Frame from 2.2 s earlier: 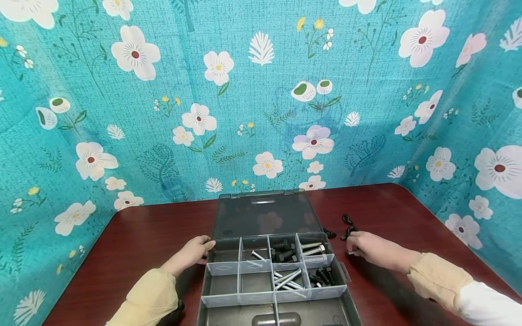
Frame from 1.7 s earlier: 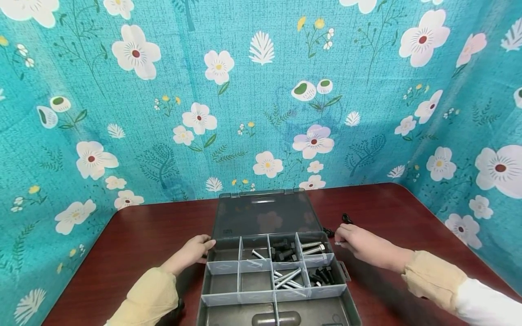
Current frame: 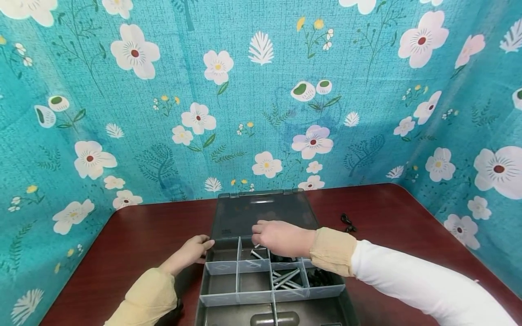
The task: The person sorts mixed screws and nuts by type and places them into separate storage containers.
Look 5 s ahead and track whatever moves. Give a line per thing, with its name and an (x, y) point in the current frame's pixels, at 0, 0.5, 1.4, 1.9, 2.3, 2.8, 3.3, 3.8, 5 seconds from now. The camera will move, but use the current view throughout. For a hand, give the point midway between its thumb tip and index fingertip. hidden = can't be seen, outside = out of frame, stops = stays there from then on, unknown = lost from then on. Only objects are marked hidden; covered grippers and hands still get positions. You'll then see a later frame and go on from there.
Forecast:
small silver screw: (257, 246) (253, 254) (247, 262) stops
black wing nut: (328, 233) (328, 233) (328, 233) (328, 233) (328, 233) (328, 233) (327, 231) (333, 225) (314, 235)
right hand: (266, 246) (258, 249) (301, 236) (322, 227) (329, 226) (330, 229) (330, 232) (337, 225) (317, 236)

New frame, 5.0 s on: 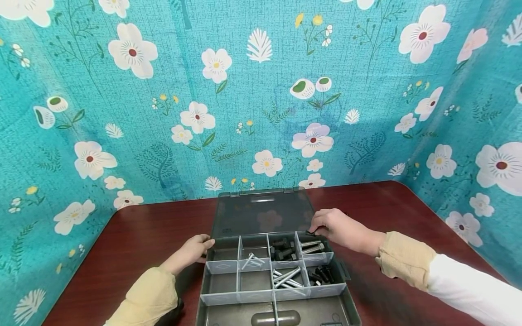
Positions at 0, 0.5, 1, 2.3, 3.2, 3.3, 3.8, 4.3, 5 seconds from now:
black wing nut: (314, 234) (292, 245) (269, 261) (262, 283) stops
right hand: (317, 235) (299, 247) (275, 263) (276, 274) (313, 248) (317, 243) (335, 230) (346, 231) (350, 239)

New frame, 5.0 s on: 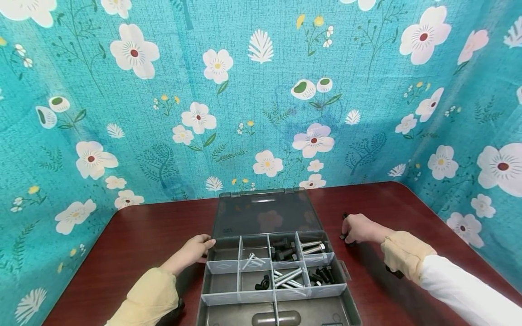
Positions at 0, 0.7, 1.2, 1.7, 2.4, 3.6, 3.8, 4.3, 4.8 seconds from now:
black wing nut: (344, 236) (344, 235) (340, 239) (328, 241) (307, 253) (251, 271) (248, 281) stops
right hand: (350, 239) (348, 236) (343, 241) (333, 242) (308, 252) (258, 270) (258, 268) (268, 277) (282, 274)

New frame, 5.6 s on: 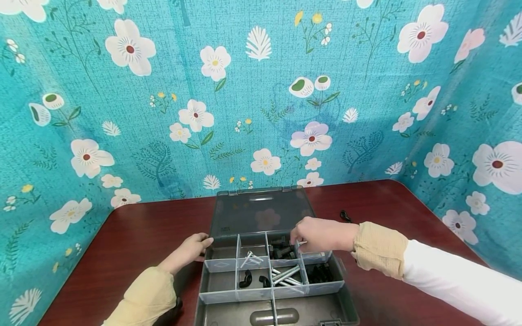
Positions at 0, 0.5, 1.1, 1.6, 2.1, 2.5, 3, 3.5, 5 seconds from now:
black wing nut: (349, 225) (349, 225) (349, 225) (349, 225) (346, 226) (345, 224) (346, 228) (338, 235) (272, 264)
right hand: (300, 250) (310, 236) (326, 222) (344, 223) (352, 225) (350, 225) (349, 230) (340, 236) (273, 266)

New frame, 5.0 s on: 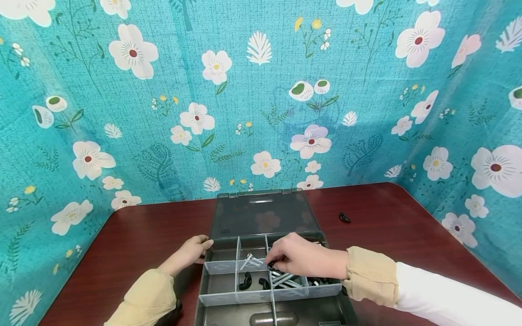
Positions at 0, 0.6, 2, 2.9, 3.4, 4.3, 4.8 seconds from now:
black wing nut: (272, 265) (254, 282) stops
right hand: (273, 267) (265, 261) (310, 248) (327, 214) (335, 207) (345, 215) (346, 215)

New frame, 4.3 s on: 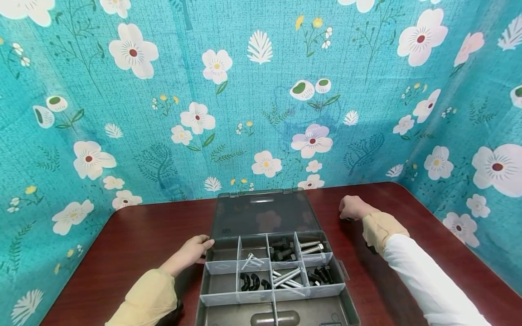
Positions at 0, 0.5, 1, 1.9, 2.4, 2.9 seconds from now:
black wing nut: (346, 218) (343, 218) (336, 217) (321, 235) (303, 249) (278, 262)
right hand: (346, 215) (348, 215) (341, 215) (325, 235) (315, 247) (289, 262)

